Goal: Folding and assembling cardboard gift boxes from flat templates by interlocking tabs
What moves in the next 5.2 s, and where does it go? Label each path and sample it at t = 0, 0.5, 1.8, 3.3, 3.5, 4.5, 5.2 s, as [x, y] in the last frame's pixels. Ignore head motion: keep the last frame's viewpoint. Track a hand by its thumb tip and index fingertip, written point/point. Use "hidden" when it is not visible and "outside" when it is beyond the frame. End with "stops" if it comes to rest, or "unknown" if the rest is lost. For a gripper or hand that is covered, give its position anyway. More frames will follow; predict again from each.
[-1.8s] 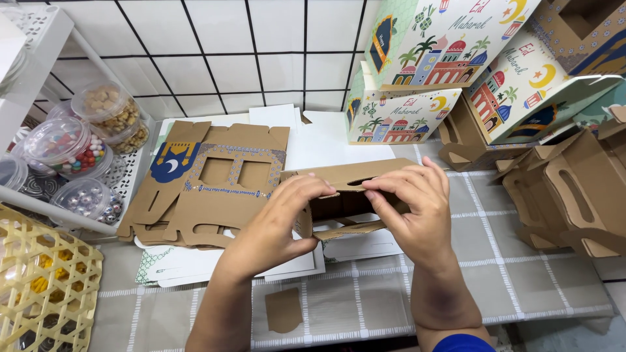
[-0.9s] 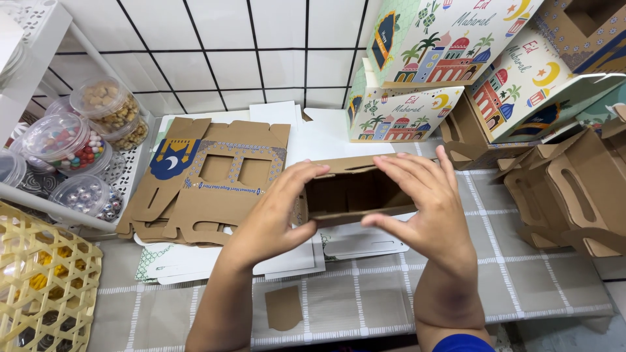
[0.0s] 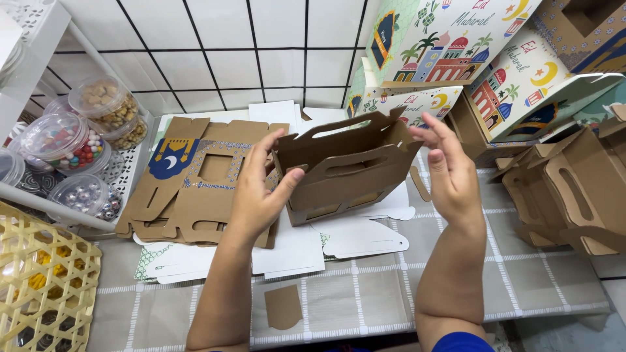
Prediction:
brown cardboard gable gift box: [344, 171] [348, 173] [342, 179] [342, 187] [348, 187] [359, 200] [363, 201]
left hand: [301, 171]/[281, 131] [312, 179]/[304, 147] [258, 159]/[269, 150] [299, 169]/[297, 156] [314, 188]/[314, 181] [310, 192]/[312, 154] [321, 181]/[324, 156]
right hand: [441, 149]/[425, 116] [415, 144]/[415, 143] [400, 174]/[400, 157] [372, 160]/[371, 136] [368, 177]/[366, 154] [377, 176]/[377, 165] [378, 178]/[375, 177]

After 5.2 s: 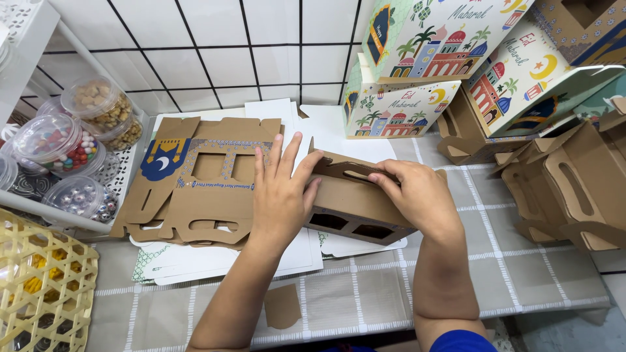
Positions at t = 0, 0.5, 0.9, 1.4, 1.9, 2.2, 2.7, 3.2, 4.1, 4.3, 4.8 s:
left hand: [317, 178]/[320, 153] [315, 177]/[318, 154] [310, 178]/[297, 131] [303, 185]/[309, 149] [302, 162]/[312, 141] [305, 168]/[311, 149] [310, 166]/[313, 148] [314, 166]/[319, 150] [317, 174]/[319, 163] [317, 173]/[322, 164] [328, 218]/[317, 145]
right hand: [375, 174]/[372, 174] [369, 174]/[366, 166] [354, 170]/[355, 165] [352, 174]/[354, 171] [348, 172]/[348, 167] [350, 169]/[349, 163] [349, 166]/[349, 160] [351, 170]/[350, 161] [347, 168]/[337, 153] [347, 169]/[338, 153] [340, 173]/[340, 165]

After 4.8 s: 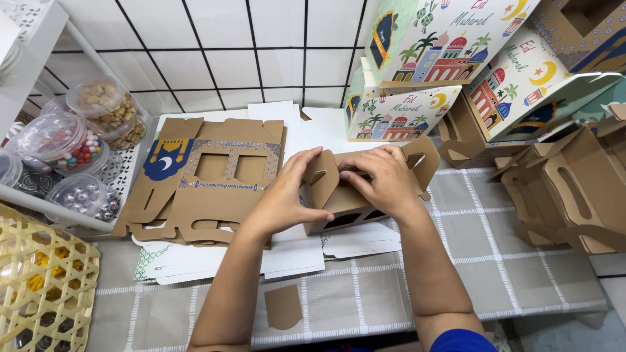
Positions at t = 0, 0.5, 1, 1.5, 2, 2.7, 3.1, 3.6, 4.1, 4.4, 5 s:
brown cardboard gable gift box: [360, 190] [359, 189] [360, 191] [357, 184] [328, 173] [325, 167] [324, 166] [324, 165] [326, 158] [328, 164] [319, 166]
left hand: [330, 218]/[320, 146] [330, 223]/[323, 152] [336, 217]/[321, 145] [326, 226]/[297, 135] [289, 206]/[261, 137] [282, 203]/[263, 157] [280, 203]/[262, 160] [278, 201]/[259, 160] [274, 197]/[254, 158] [277, 202]/[257, 163] [271, 199]/[251, 161]
right hand: [341, 174]/[341, 166] [342, 176]/[343, 173] [344, 174]/[345, 166] [345, 175]/[346, 152] [370, 186]/[388, 154] [345, 199]/[358, 183] [345, 196]/[357, 180] [345, 195]/[357, 181] [347, 192]/[358, 182] [350, 194]/[360, 184] [339, 198]/[357, 180]

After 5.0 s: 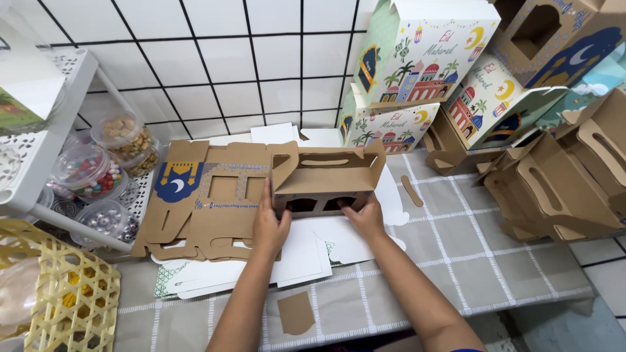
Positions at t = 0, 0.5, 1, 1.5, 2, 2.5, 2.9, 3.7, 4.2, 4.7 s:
brown cardboard gable gift box: [325, 180] [317, 184] [296, 190] [294, 190] [298, 189] [296, 189] stops
left hand: [285, 212]/[265, 179] [279, 213]/[243, 186] [326, 176]/[332, 162] [323, 159]/[322, 158] [328, 164]/[325, 163] [326, 162]/[324, 162] [325, 163]/[325, 161] [324, 166]/[325, 165] [321, 162]/[321, 145] [315, 161]/[318, 151]
right hand: [344, 209]/[359, 191] [337, 214]/[355, 182] [330, 220]/[344, 183] [330, 220]/[342, 184] [355, 206]/[354, 178] [350, 175]/[346, 154] [349, 173]/[345, 153] [339, 178]/[336, 156] [340, 173]/[338, 163] [350, 166]/[344, 165]

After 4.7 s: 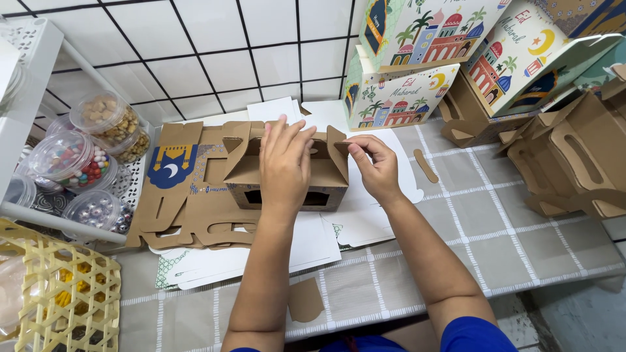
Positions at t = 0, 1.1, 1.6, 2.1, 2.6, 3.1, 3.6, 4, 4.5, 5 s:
brown cardboard gable gift box: [288, 171] [292, 171] [296, 171] [297, 171] [299, 172] [314, 166] [327, 167] [336, 157] [345, 156] [342, 155]
left hand: [311, 139]/[313, 127] [320, 142]/[322, 135] [324, 145]/[324, 131] [321, 144]/[324, 135] [326, 146]/[330, 137] [336, 155]/[337, 133] [296, 156]/[247, 114] [312, 163]/[279, 108] [324, 160]/[324, 153] [325, 157]/[323, 153]
right hand: [352, 144]/[345, 143] [352, 143]/[349, 143] [356, 140]/[354, 142] [371, 134]/[354, 141] [351, 150]/[349, 142] [368, 138]/[364, 134] [369, 147]/[370, 109] [377, 140]/[381, 111] [374, 150]/[378, 122] [369, 150]/[369, 141]

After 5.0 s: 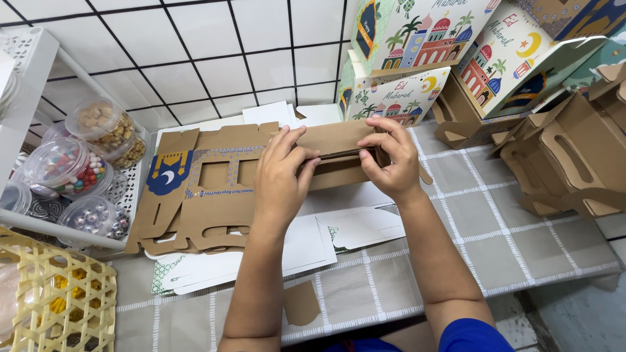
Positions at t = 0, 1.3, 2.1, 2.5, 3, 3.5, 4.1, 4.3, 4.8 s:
brown cardboard gable gift box: [335, 157] [329, 157] [341, 159] [346, 164] [349, 173] [350, 172] [360, 152] [362, 149] [360, 155]
left hand: [318, 159]/[316, 155] [309, 150]/[313, 144] [290, 147]/[277, 116] [315, 157]/[286, 113] [325, 229]/[288, 121] [333, 225]/[298, 124] [338, 233]/[292, 123] [339, 228]/[294, 123] [325, 228]/[310, 135]
right hand: [361, 152]/[361, 143] [349, 148]/[347, 142] [359, 142]/[357, 122] [366, 142]/[362, 131] [375, 137]/[379, 123] [374, 138]/[381, 123] [397, 126]/[406, 118] [405, 123]/[413, 115] [404, 124]/[411, 113]

